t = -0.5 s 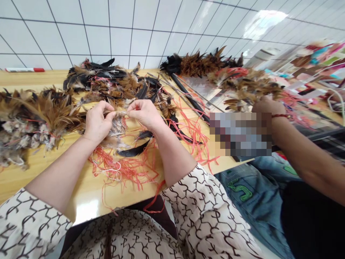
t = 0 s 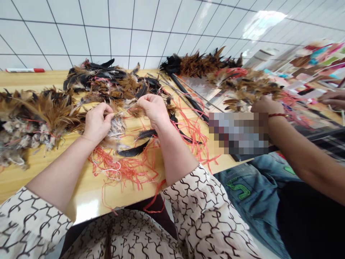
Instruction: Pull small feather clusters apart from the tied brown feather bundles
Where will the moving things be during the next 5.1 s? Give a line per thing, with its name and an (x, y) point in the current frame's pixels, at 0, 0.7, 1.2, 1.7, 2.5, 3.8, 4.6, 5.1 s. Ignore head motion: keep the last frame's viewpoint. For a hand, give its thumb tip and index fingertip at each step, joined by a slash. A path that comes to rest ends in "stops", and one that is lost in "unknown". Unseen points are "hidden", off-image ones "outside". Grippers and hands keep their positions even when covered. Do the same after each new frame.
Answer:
small tied brown feather bundle: (133, 109) (132, 108) (131, 107) (118, 108) (121, 114) stops
left hand: (111, 114)/(110, 114) (113, 125)/(121, 128) (117, 123)/(123, 126) (115, 106)/(114, 112) (115, 114)/(115, 114) (120, 113)/(114, 111) (119, 120)/(118, 119) (116, 114)/(112, 114)
right hand: (138, 104)/(140, 104) (146, 103)/(145, 102) (137, 113)/(135, 114) (125, 115)/(124, 117) (122, 104)/(126, 105) (120, 106)/(123, 110) (128, 106)/(130, 108) (127, 104)/(127, 106)

